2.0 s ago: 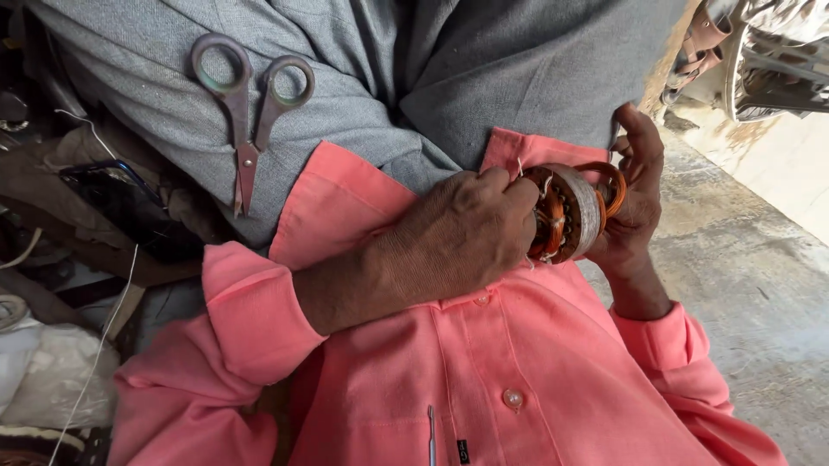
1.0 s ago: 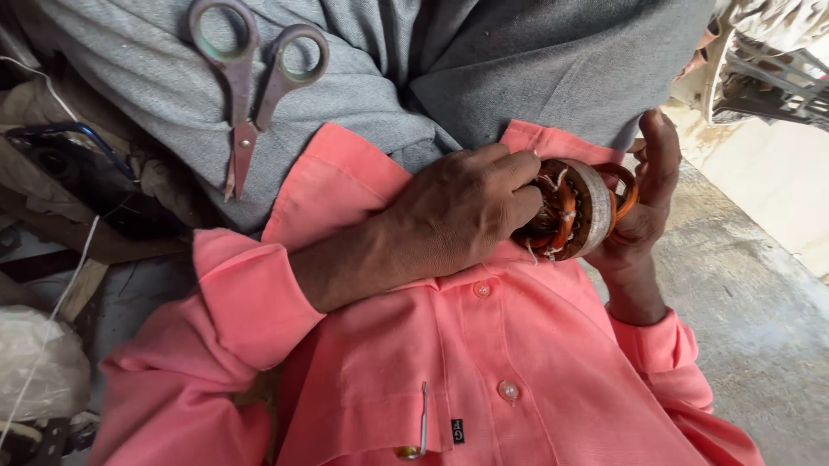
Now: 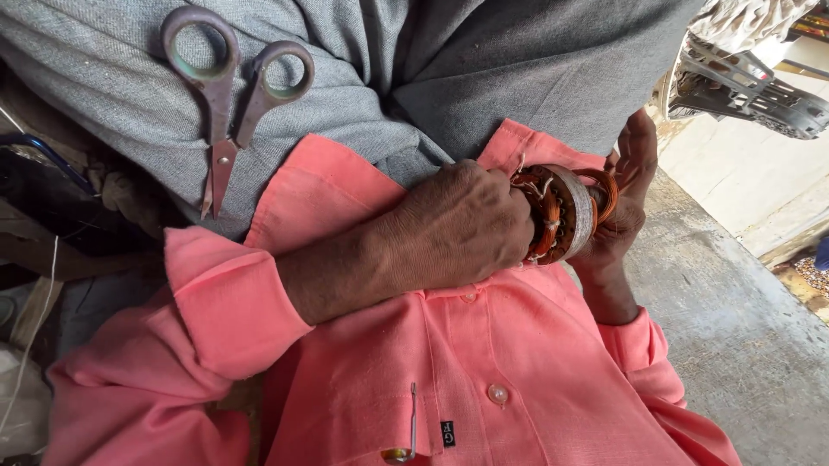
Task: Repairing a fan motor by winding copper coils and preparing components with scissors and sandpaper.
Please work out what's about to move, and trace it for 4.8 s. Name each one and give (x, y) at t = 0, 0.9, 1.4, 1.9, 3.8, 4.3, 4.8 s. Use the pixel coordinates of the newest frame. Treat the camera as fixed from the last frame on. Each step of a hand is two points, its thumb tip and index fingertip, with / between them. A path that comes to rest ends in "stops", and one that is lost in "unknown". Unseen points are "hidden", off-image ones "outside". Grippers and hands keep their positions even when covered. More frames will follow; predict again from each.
copper-wound fan motor stator: (558, 214) (566, 208) (564, 214) (572, 210) (596, 206) (590, 195) (585, 188)
left hand: (508, 239)/(483, 233) (513, 221)/(488, 222) (517, 228)/(496, 221) (524, 229)/(503, 218) (102, 145)/(80, 116) (166, 141)/(137, 127) (81, 135)/(84, 126)
right hand: (579, 178)/(644, 122) (585, 191)/(649, 127) (569, 192)/(652, 126) (593, 180)/(653, 116) (627, 149)/(691, 73) unknown

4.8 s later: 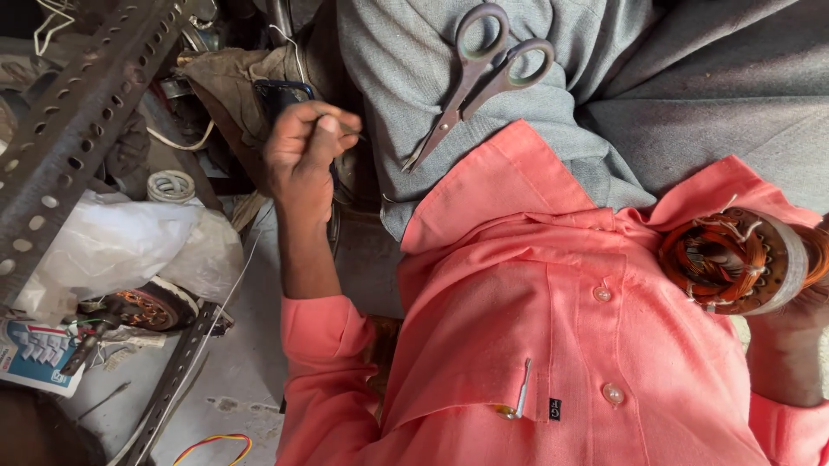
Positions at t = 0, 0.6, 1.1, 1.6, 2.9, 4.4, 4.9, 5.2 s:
copper-wound fan motor stator: (738, 260) (716, 275) (689, 282) (704, 281) (710, 283) (703, 286) (708, 288) (717, 287)
blue-handled screwdriver: (334, 207) (564, 259) (504, 291) (635, 297) (636, 298) (636, 304) (658, 298) (659, 295)
left hand: (333, 117)/(337, 111) (577, 187)/(558, 79) (536, 283)/(560, 258) (671, 290)/(702, 278) (678, 293)/(689, 282) (684, 299)/(702, 289) (693, 293)/(714, 283) (702, 282)/(691, 275)
right hand: outside (729, 246)/outside (709, 264)/(819, 213) (711, 264)/(758, 245) (719, 260)/(803, 220) (747, 260)/outside (718, 257)/outside (750, 253)/outside

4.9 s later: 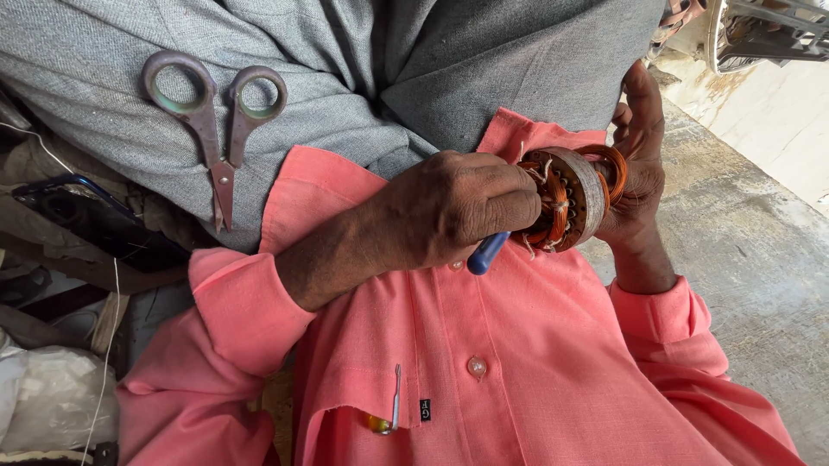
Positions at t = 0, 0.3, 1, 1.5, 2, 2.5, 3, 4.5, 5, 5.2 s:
blue-handled screwdriver: (492, 246) (494, 242) (475, 249) (476, 252) (478, 247) (461, 262) (467, 245) (489, 244) (495, 244) (496, 246)
left hand: (521, 226)/(531, 211) (527, 211)/(512, 210) (501, 212)/(499, 214) (513, 221)/(507, 215) (511, 220)/(507, 212) (495, 230)/(485, 225) (497, 223)/(484, 214) (500, 203)/(478, 211) (496, 208)/(473, 216) (498, 205)/(478, 209)
right hand: (561, 165)/(636, 79) (576, 155)/(638, 68) (591, 150)/(634, 65) (552, 177)/(604, 105) (555, 161)/(634, 68) (585, 155)/(633, 69) (594, 120)/(637, 57) (547, 171)/(571, 142) (569, 175)/(633, 79) (544, 218)/(570, 135)

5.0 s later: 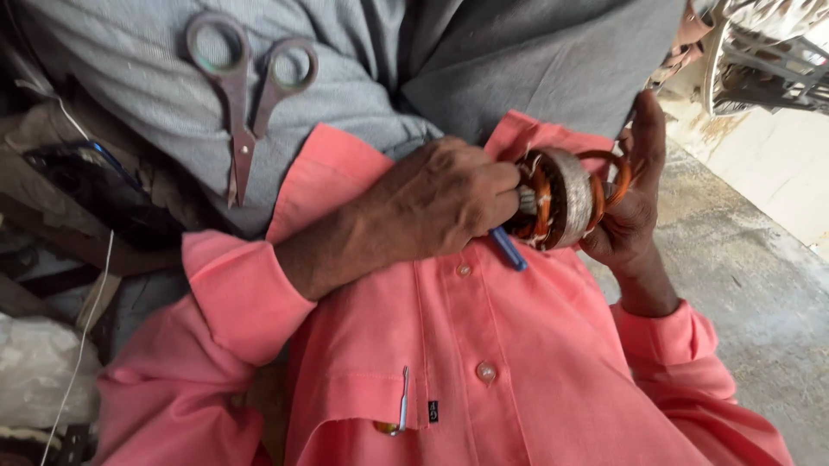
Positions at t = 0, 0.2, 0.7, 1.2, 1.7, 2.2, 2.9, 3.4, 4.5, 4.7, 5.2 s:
copper-wound fan motor stator: (560, 198) (555, 201) (559, 191) (554, 190) (570, 194) (578, 207) (623, 229) (681, 285) (604, 248) (616, 257) (607, 257)
blue-handled screwdriver: (501, 241) (501, 244) (502, 239) (503, 236) (506, 222) (524, 238) (568, 284) (623, 350) (587, 317) (590, 335) (513, 357)
left hand: (505, 206)/(482, 213) (506, 204)/(487, 208) (506, 202)/(490, 203) (506, 199)/(485, 203) (512, 196)/(498, 194) (526, 213)/(515, 203) (571, 244)/(556, 237) (623, 304)/(602, 297) (584, 271)/(595, 262) (594, 289)/(595, 273) (548, 322)/(563, 281)
right hand: (572, 185)/(635, 102) (548, 222)/(579, 142) (521, 224)/(584, 198) (549, 228)/(572, 194) (578, 211)/(597, 166) (560, 235)/(590, 155) (605, 243)/(616, 137) (642, 293)/(650, 209) (591, 252)/(544, 204) (617, 252)/(568, 194) (655, 275)/(558, 216)

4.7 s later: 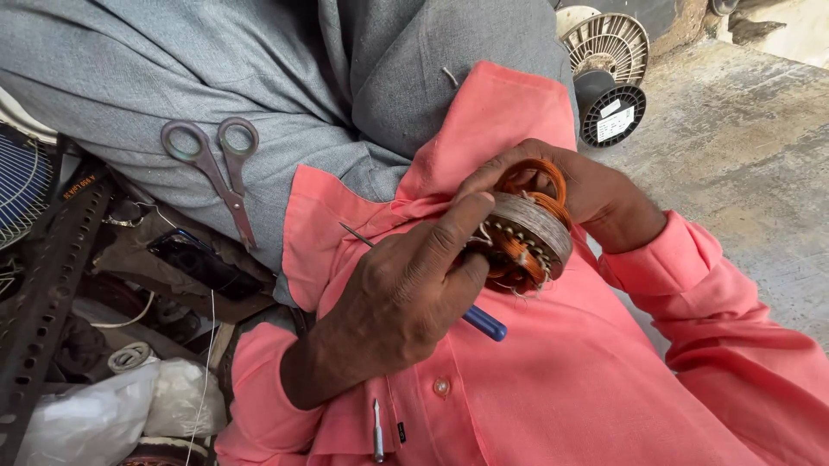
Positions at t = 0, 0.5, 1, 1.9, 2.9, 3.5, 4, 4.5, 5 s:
copper-wound fan motor stator: (522, 233) (523, 233) (519, 229) (505, 217) (513, 217) (511, 178) (511, 158) (519, 168) (510, 156)
blue-handled screwdriver: (473, 316) (331, 358) (470, 304) (481, 309) (475, 305) (218, 149) (315, 210) (316, 197) (297, 231)
left hand: (472, 274)/(470, 259) (400, 315)/(379, 283) (489, 286)/(480, 274) (473, 284)/(472, 253) (467, 272)/(460, 257) (239, 137)/(233, 111) (313, 198)/(299, 170) (295, 178)/(269, 147) outside
right hand: (545, 223)/(490, 180) (563, 242)/(479, 205) (575, 239)/(471, 197) (537, 233)/(465, 186) (533, 234)/(468, 182) (505, 191)/(490, 126) (515, 162)/(491, 108) (514, 195)/(499, 119) (493, 179)/(484, 107)

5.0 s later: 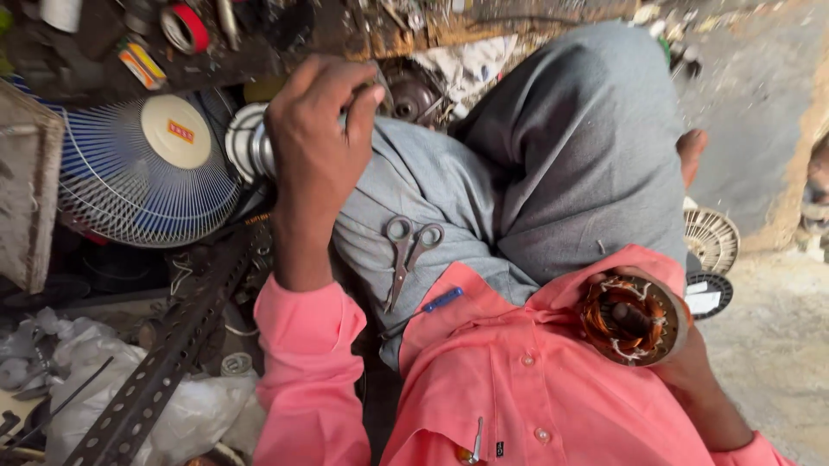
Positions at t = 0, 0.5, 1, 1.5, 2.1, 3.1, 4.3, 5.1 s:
copper-wound fan motor stator: (632, 317) (633, 343) (621, 320) (622, 333) (620, 334) (648, 385) (589, 394) (589, 394)
orange-handled scissors: hidden outside outside outside outside outside outside (444, 281)
small thin insulation strip: hidden hidden hidden hidden hidden hidden (414, 187) (435, 196)
left hand: (375, 89)/(366, 70) (375, 158)/(362, 137) (376, 302)/(363, 286) (417, 345)/(405, 332) (452, 98)/(442, 55) unknown
right hand: (614, 330)/(617, 275) (617, 298)/(612, 260) (621, 289)/(604, 262) (627, 289)/(607, 269) (638, 294)/(617, 274) (639, 361)/(650, 306) outside (495, 277)/(461, 212)

